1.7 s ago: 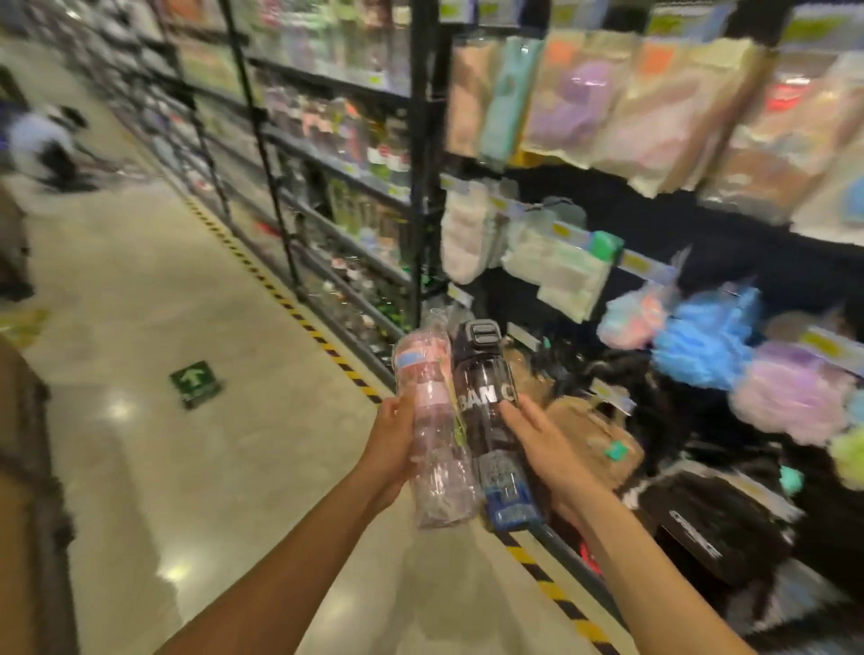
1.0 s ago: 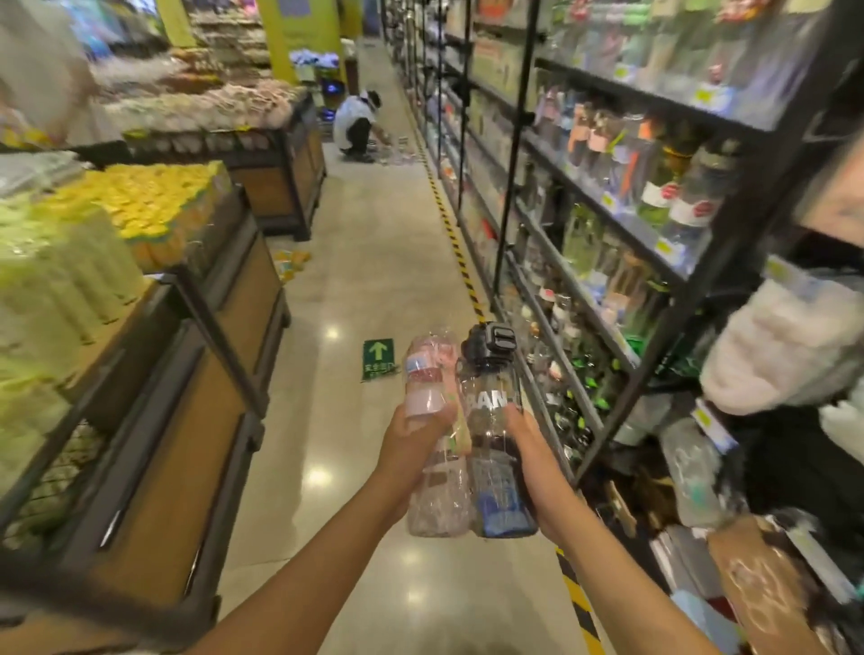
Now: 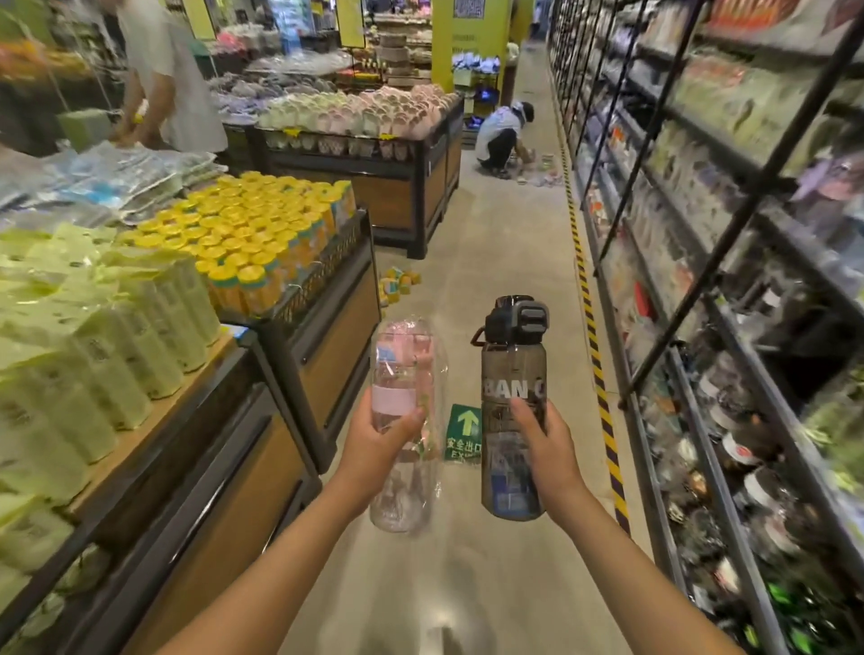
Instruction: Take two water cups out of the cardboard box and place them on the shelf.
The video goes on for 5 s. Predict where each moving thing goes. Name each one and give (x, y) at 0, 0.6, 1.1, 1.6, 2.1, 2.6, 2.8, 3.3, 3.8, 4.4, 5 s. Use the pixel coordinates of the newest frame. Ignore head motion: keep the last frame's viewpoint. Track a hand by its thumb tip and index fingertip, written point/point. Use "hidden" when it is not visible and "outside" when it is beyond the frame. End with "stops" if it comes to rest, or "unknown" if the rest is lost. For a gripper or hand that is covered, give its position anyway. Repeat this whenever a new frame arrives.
pink bottle in plastic wrap: (402, 425) (482, 260) (561, 225) (656, 235) (712, 275) (704, 313) (699, 321) (701, 313) (700, 314) (707, 314) (750, 341)
black bottle with white lettering: (513, 408) (550, 257) (616, 221) (691, 240) (752, 286) (751, 332) (771, 324) (803, 326) (802, 338) stops
left hand: (427, 411)/(408, 380) (498, 250)/(483, 247) (569, 225)/(568, 215) (664, 234)/(672, 230) (719, 275)/(724, 275) (710, 319)/(717, 311) (700, 329)/(712, 318) (703, 322)/(713, 311) (702, 322)/(713, 312) (710, 322)/(720, 313) (737, 344)/(756, 339)
right hand: (514, 404)/(506, 395) (548, 257)/(545, 261) (617, 220)/(619, 225) (693, 237)/(698, 256) (740, 279)/(768, 311) (724, 344)/(763, 344) (740, 332)/(778, 336) (767, 334)/(815, 337) (774, 343)/(801, 353) (765, 338)/(803, 359) (707, 349)/(741, 353)

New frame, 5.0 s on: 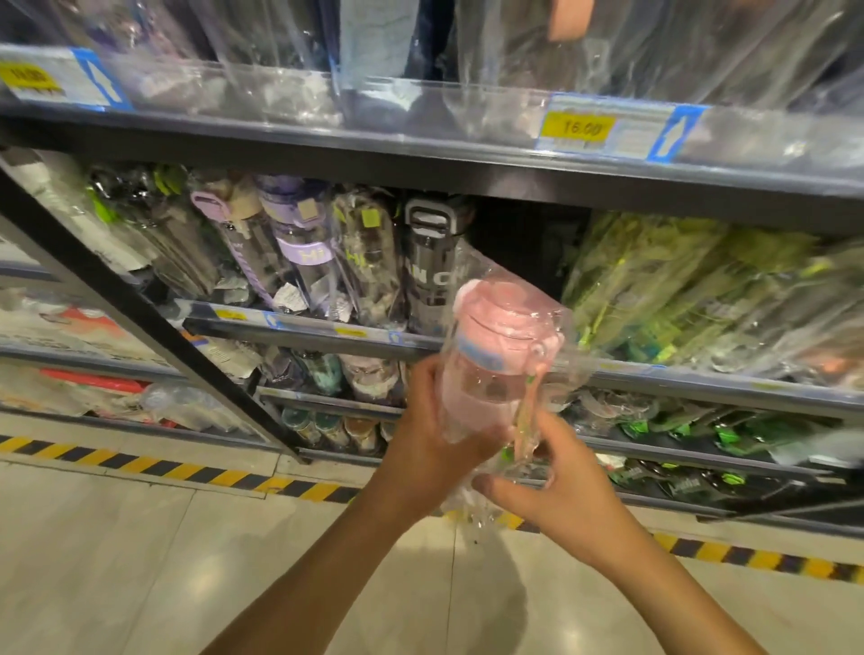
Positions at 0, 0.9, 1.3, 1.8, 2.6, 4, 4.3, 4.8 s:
pink bottle in plastic wrap: (489, 385) (528, 345) (537, 296) (538, 267) (522, 265) stops
left hand: (512, 432)/(460, 357) (522, 368)/(483, 322) (484, 355)/(488, 313) (507, 307)/(495, 269) (501, 314)/(495, 274) (449, 311)/(392, 284) (451, 309)/(398, 278) (452, 311)/(400, 280)
right hand: (472, 481)/(492, 406) (521, 349)/(537, 291) (517, 324)/(547, 292) (517, 311)/(551, 300) (505, 310)/(533, 301) (487, 295)/(526, 300) (488, 302)/(527, 302) (473, 311)/(526, 305)

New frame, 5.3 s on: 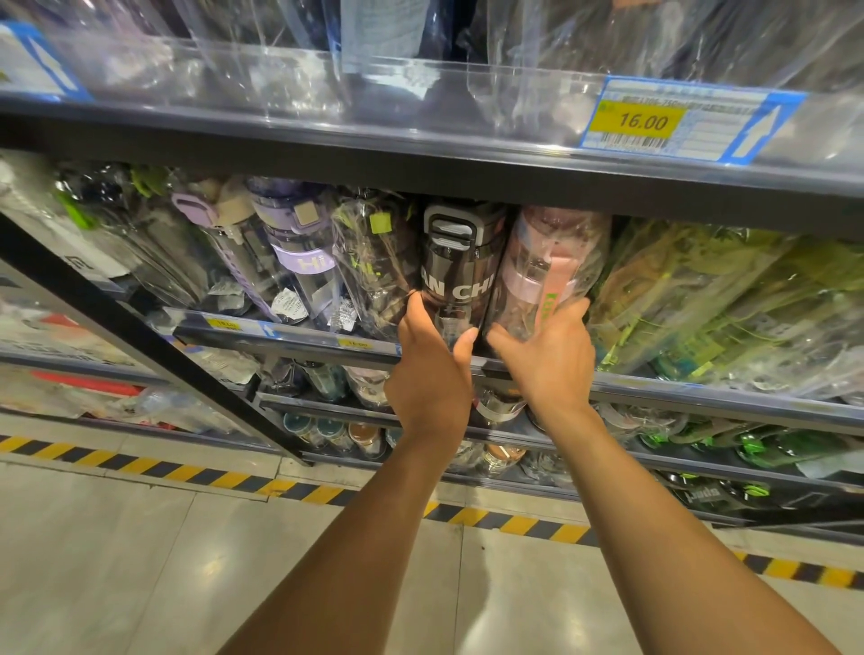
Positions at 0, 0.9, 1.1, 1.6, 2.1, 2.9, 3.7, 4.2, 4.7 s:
lime green bottle in plastic wrap: (664, 297) (664, 297) (664, 297) (664, 297) (664, 297) (640, 290) (647, 293) stops
left hand: (465, 323)/(407, 289) (466, 330)/(414, 299) (466, 356)/(416, 313) (559, 429)/(540, 356) (696, 408)/(629, 336) (657, 337)/(570, 297) (655, 346)/(593, 321) (657, 344)/(598, 325) (658, 349)/(585, 317)
right hand: (493, 325)/(553, 319) (487, 334)/(558, 311) (498, 353)/(574, 318) (617, 422)/(686, 365) (757, 405)/outside (720, 373)/(804, 341) (683, 334)/(743, 334) (682, 337)/(745, 340) (679, 343)/(747, 336)

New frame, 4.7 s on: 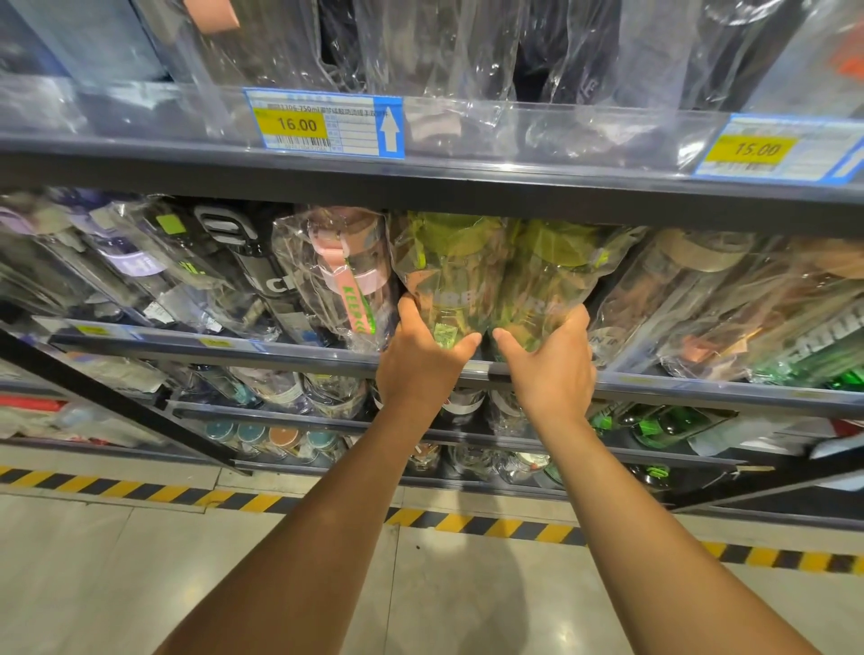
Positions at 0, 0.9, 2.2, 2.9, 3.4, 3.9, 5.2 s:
clear bottle with beige lid: (671, 297) (671, 297) (639, 289) (654, 293) (647, 307) stops
smoky bottle with green trim: (826, 338) (826, 338) (826, 338) (826, 338) (826, 338) (826, 338) outside
left hand: (477, 332)/(419, 307) (540, 428)/(513, 361) (663, 344)/(613, 329) (663, 345)/(625, 338) (669, 402)/(593, 341) outside outside/(811, 324)
right hand: (494, 326)/(558, 317) (603, 392)/(674, 352) (705, 343)/(773, 317) (706, 341)/(774, 331) (745, 365)/(815, 329) outside outside

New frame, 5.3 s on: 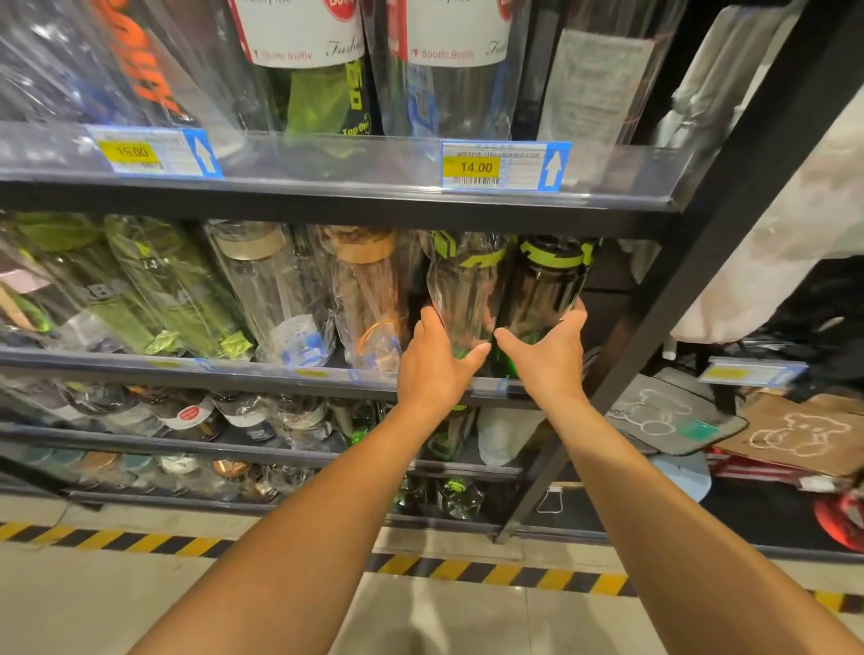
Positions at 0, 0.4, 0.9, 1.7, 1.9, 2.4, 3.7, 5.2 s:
smoky bottle with green trim: (466, 294) (466, 301) (456, 332) stops
dark bottle with green strap: (544, 297) (548, 302) (537, 313) stops
clear bottle with red and white label: (454, 34) (454, 34) (454, 34) (454, 34) (454, 34) (454, 34) (462, 9) outside
smoky bottle with black lid: (598, 57) (598, 57) (598, 57) (598, 57) (598, 57) (598, 57) outside outside
left hand: (489, 342)/(438, 315) (493, 346)/(445, 321) (473, 378)/(409, 317) (126, 254)/outside (80, 160)/outside (451, 20)/outside (517, 61)/(408, 37) (493, 99)/outside
right hand: (497, 327)/(571, 299) (500, 333)/(589, 306) (485, 355)/(569, 340) (268, 233)/outside (257, 81)/outside outside (561, 70)/(673, 30) (585, 86)/(708, 19)

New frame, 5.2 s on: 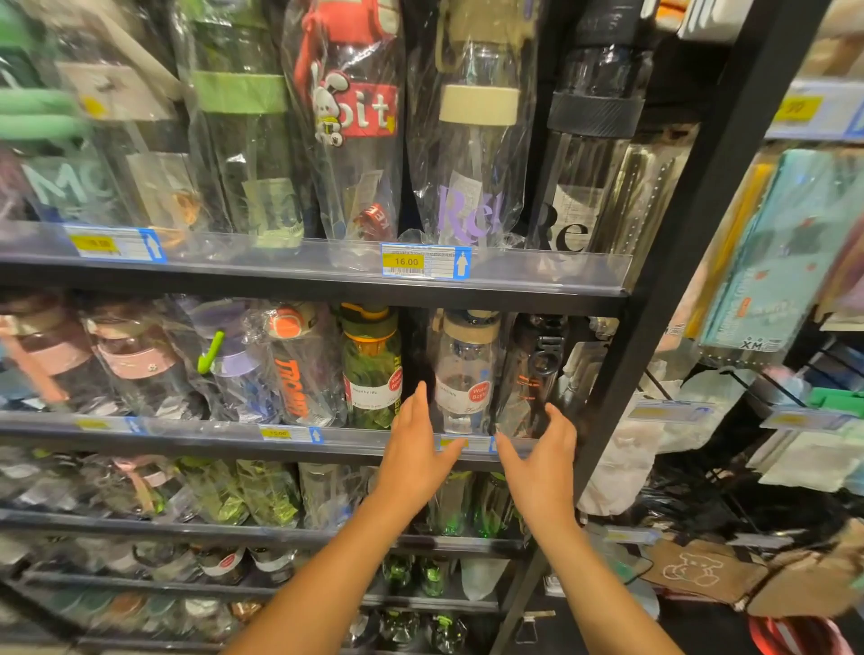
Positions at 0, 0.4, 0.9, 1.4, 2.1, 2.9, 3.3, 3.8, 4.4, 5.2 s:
dark green bottle with orange ring: (371, 367) (371, 367) (371, 367) (386, 365) (391, 365) stops
pink bottle with cartoon band: (138, 361) (138, 361) (138, 361) (138, 361) (138, 361) (138, 361) (138, 361) (138, 361) (138, 361) (168, 357)
left hand: (463, 436)/(418, 379) (374, 447)/(362, 398) (305, 423)/(253, 377) (316, 416)/(260, 377) (324, 399)/(275, 372) (332, 403)/(295, 377) (322, 416)/(270, 376) (238, 436)/(202, 384) (139, 406)/(77, 356) (172, 396)/(141, 377)
right hand: (501, 436)/(550, 405) (431, 440)/(455, 395) (333, 396)/(406, 363) (360, 394)/(409, 369) (365, 396)/(412, 369) (358, 406)/(423, 372) (374, 423)/(412, 395) (293, 437)/(305, 388) (186, 406)/(240, 363) (201, 392)/(252, 377)

